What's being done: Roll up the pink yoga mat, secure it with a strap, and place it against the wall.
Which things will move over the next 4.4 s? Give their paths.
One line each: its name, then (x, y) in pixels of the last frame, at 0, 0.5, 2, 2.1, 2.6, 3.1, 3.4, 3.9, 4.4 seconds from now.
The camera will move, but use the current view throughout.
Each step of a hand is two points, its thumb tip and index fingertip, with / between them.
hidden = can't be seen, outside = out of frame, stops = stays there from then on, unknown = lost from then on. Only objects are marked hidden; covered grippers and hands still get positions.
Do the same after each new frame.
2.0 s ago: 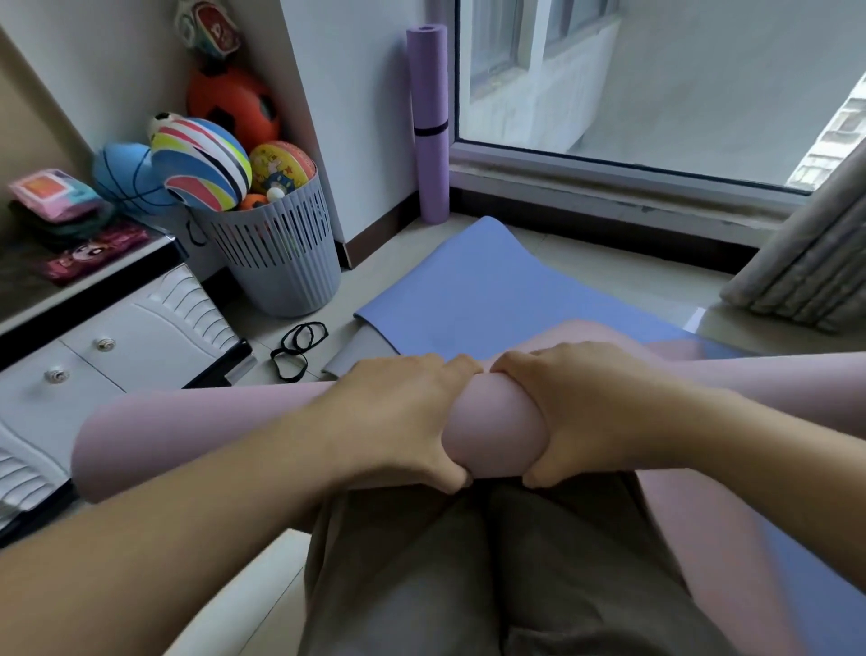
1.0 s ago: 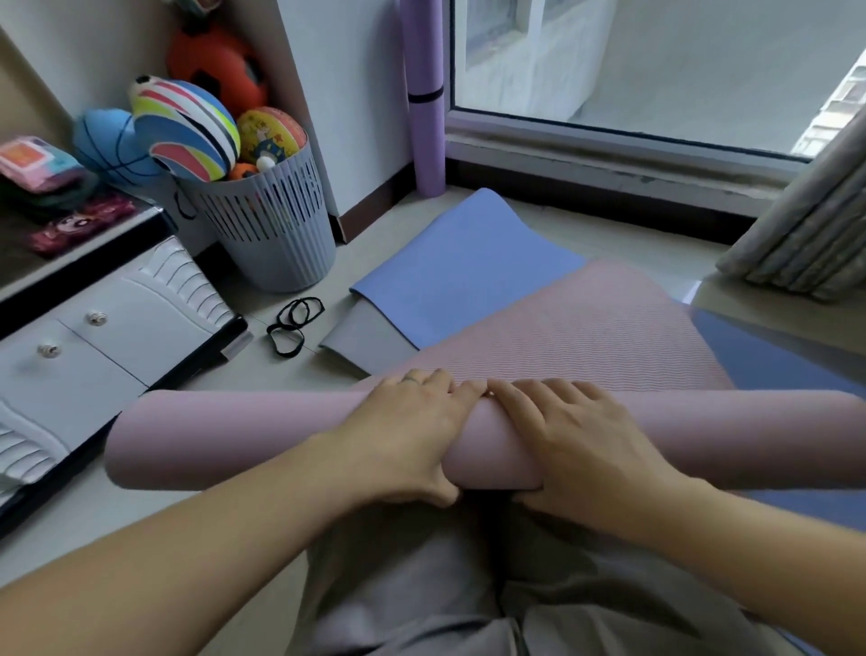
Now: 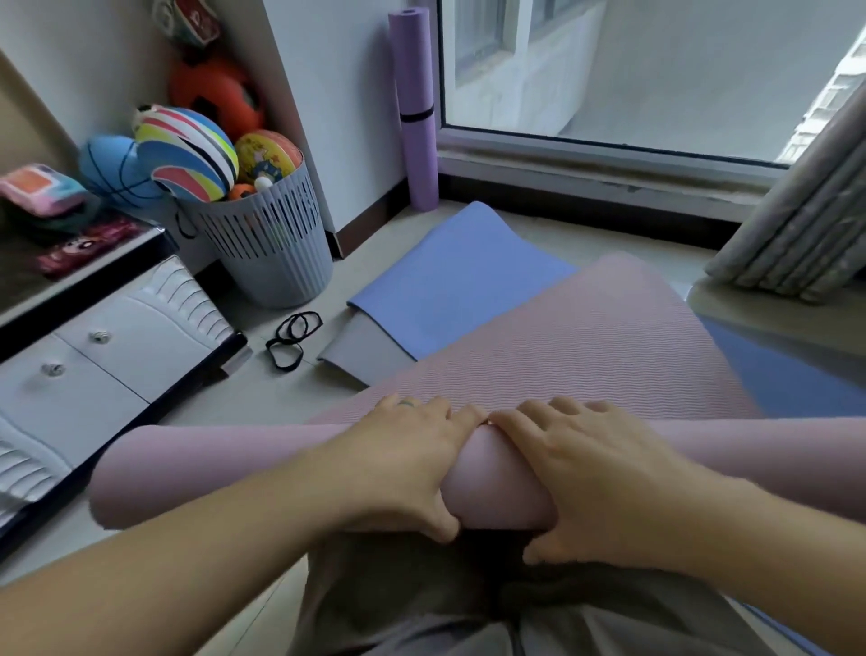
pink yoga mat: (492, 472) (484, 432) (500, 429) (495, 423) (492, 472) (483, 443) (473, 428) (476, 433) (483, 420)
left hand: (459, 518)/(488, 410) (460, 469)/(476, 366) (476, 464)/(481, 356) (483, 462)/(487, 350) (470, 510)/(471, 402) (466, 492)/(471, 367) (454, 467)/(460, 352) (437, 481)/(479, 356) (451, 462)/(489, 343)
right hand: (517, 542)/(484, 415) (541, 520)/(501, 379) (520, 479)/(490, 372) (516, 473)/(492, 380) (517, 525)/(470, 421) (508, 501)/(480, 394) (514, 488)/(493, 380) (505, 492)/(474, 369) (505, 472)/(488, 377)

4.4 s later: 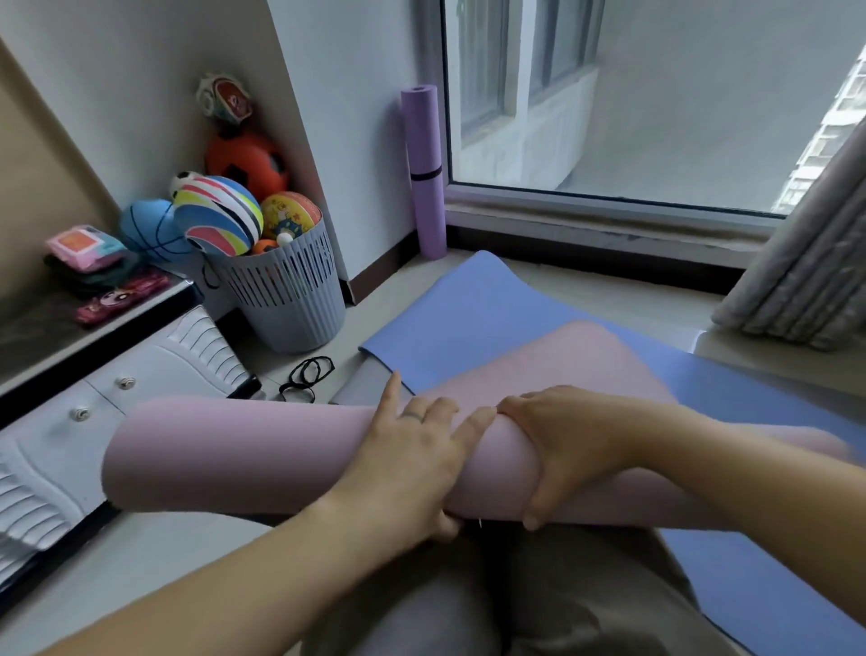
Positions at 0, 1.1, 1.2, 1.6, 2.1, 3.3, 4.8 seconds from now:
pink yoga mat: (492, 467) (510, 505) (504, 495) (493, 463) (500, 436) (515, 450) (497, 449)
left hand: (462, 509)/(497, 392) (471, 546)/(521, 426) (468, 540)/(520, 425) (460, 505)/(487, 392) (476, 492)/(481, 376) (466, 533)/(489, 400) (474, 491)/(494, 380)
right hand: (515, 520)/(496, 424) (540, 587)/(507, 416) (532, 590)/(498, 423) (549, 587)/(511, 415) (538, 468)/(503, 385) (519, 505)/(506, 401) (513, 505)/(501, 400)

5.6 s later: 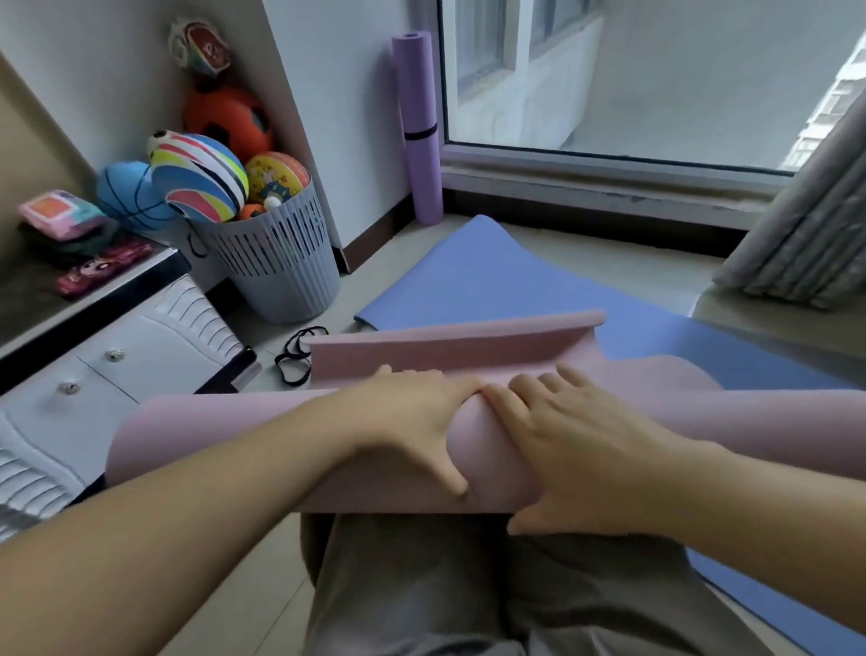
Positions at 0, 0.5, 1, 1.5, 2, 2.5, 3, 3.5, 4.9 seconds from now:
pink yoga mat: (484, 446) (484, 404) (495, 463) (493, 436) (492, 403) (491, 466) (491, 430) (485, 398) (482, 383)
left hand: (471, 487)/(492, 392) (464, 440)/(493, 297) (471, 526)/(494, 370) (476, 499)/(486, 367) (464, 466)/(484, 327) (476, 522)/(477, 397) (448, 517)/(440, 396) (443, 456)/(473, 331) (432, 435)/(455, 313)
right hand: (507, 512)/(484, 385) (491, 451)/(482, 351) (509, 529)/(501, 416) (518, 510)/(499, 369) (504, 463)/(487, 349) (510, 536)/(493, 401) (521, 506)/(507, 394) (519, 461)/(501, 349) (547, 449)/(519, 336)

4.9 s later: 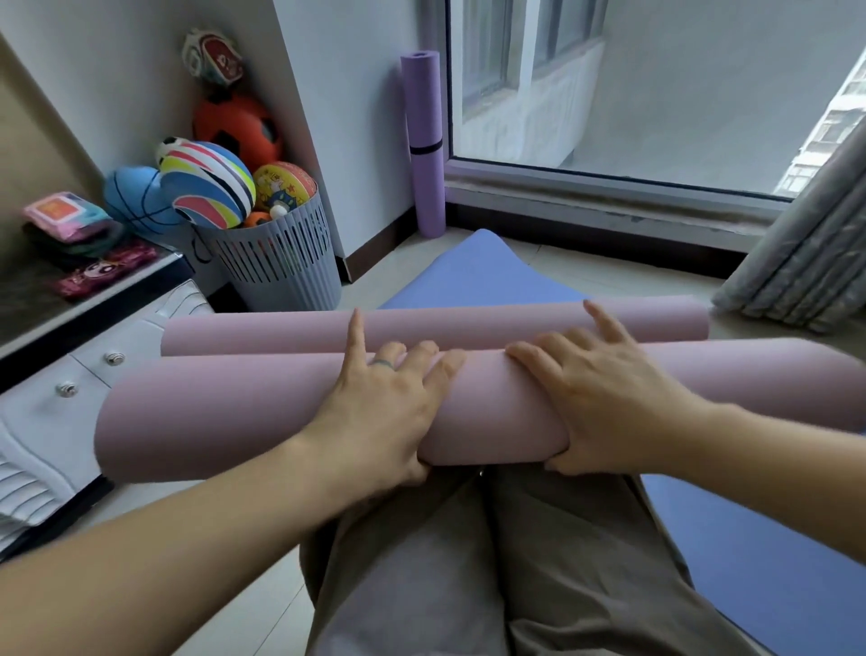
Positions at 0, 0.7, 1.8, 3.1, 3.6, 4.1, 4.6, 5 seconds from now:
pink yoga mat: (490, 400) (503, 471) (486, 414) (481, 374) (494, 362) (473, 226) (387, 267) (382, 299)
left hand: (439, 451)/(465, 329) (448, 579)/(448, 439) (454, 397)/(456, 351) (430, 390)/(407, 379) (447, 384)/(457, 385) (413, 228)/(423, 210) (329, 273)/(358, 283) (317, 306)/(339, 314)
right hand: (555, 468)/(527, 354) (526, 404)/(514, 398) (496, 250)/(501, 262) (486, 419)/(491, 336) (478, 399)/(464, 307) (482, 264)/(509, 175) (445, 245)/(428, 309) (407, 282)/(401, 331)

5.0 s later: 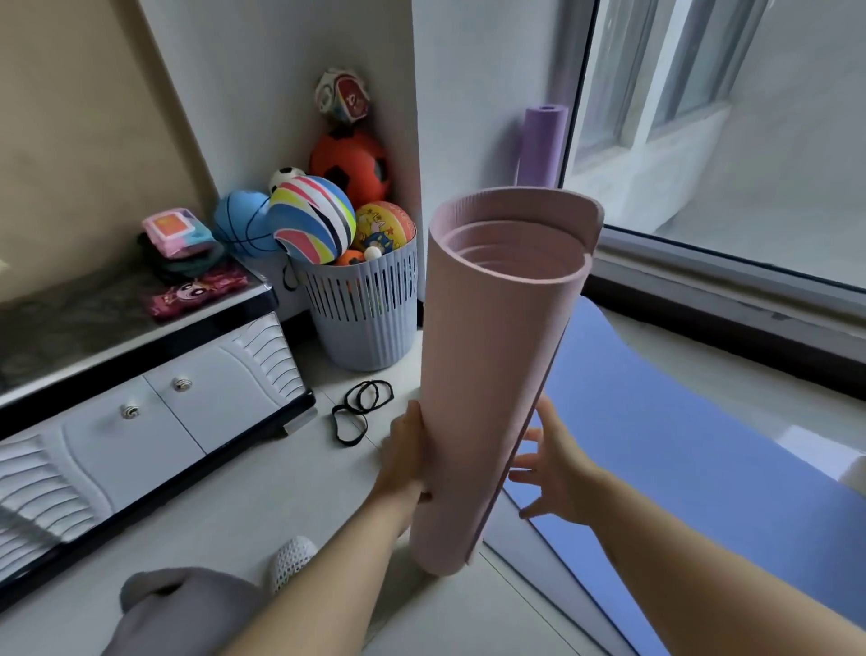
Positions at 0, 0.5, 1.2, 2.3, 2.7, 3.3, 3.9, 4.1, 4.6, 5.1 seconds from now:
pink yoga mat: (484, 399) (449, 406) (439, 460) (432, 447) (432, 418) (436, 419) (434, 474) (446, 489) (466, 456) (492, 427)
left hand: (406, 396)/(427, 405) (386, 332)/(412, 357) (376, 211)/(405, 332) (439, 361)/(431, 386) (421, 278)/(432, 352) (453, 274)/(434, 283) (508, 388)/(447, 331) (503, 381)/(466, 329) (469, 380)/(471, 303) (436, 397)/(446, 345)
right hand: (523, 388)/(498, 439) (522, 369)/(493, 364) (533, 207)/(487, 292) (443, 382)/(445, 383) (447, 339)/(441, 352) (453, 326)/(453, 340) (444, 332)/(442, 346) (453, 322)/(452, 344) (496, 409)/(449, 304) (434, 393)/(419, 360)

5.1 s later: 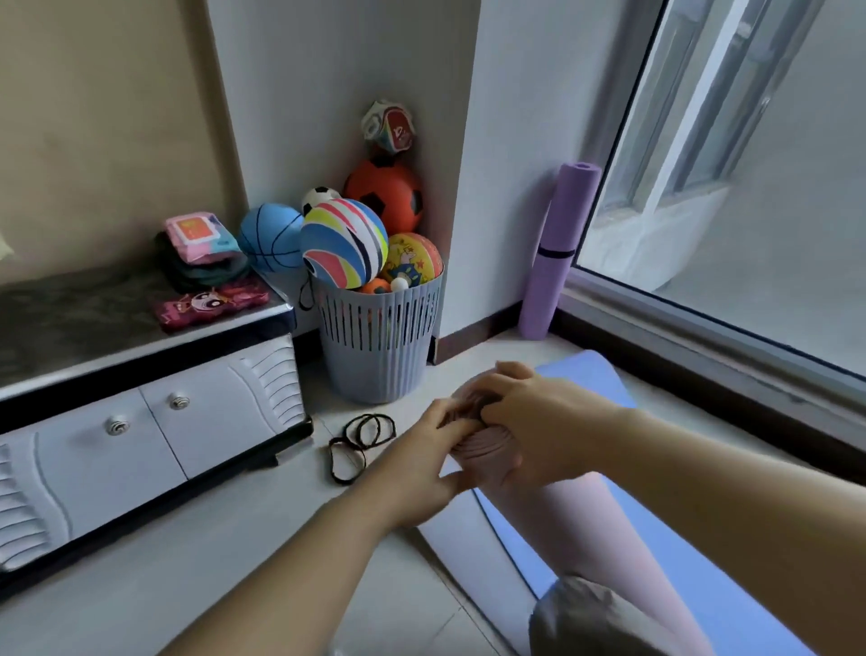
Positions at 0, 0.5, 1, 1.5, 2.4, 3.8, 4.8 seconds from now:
pink yoga mat: (568, 521) (428, 454) (424, 458) (478, 448) outside outside outside
black elastic strap loop: (346, 460) (346, 460) (341, 458) (376, 419) outside (572, 490) outside
left hand: (486, 467)/(500, 409) (358, 453)/(357, 443) (350, 495)/(344, 487) (390, 382)/(390, 416) (509, 536)/(492, 648) (610, 328)/(599, 444) outside
right hand: (486, 463)/(466, 422) (362, 434)/(377, 418) (361, 444)/(374, 428) (407, 411)/(411, 399) outside (609, 479)/(750, 542) outside/(714, 569)

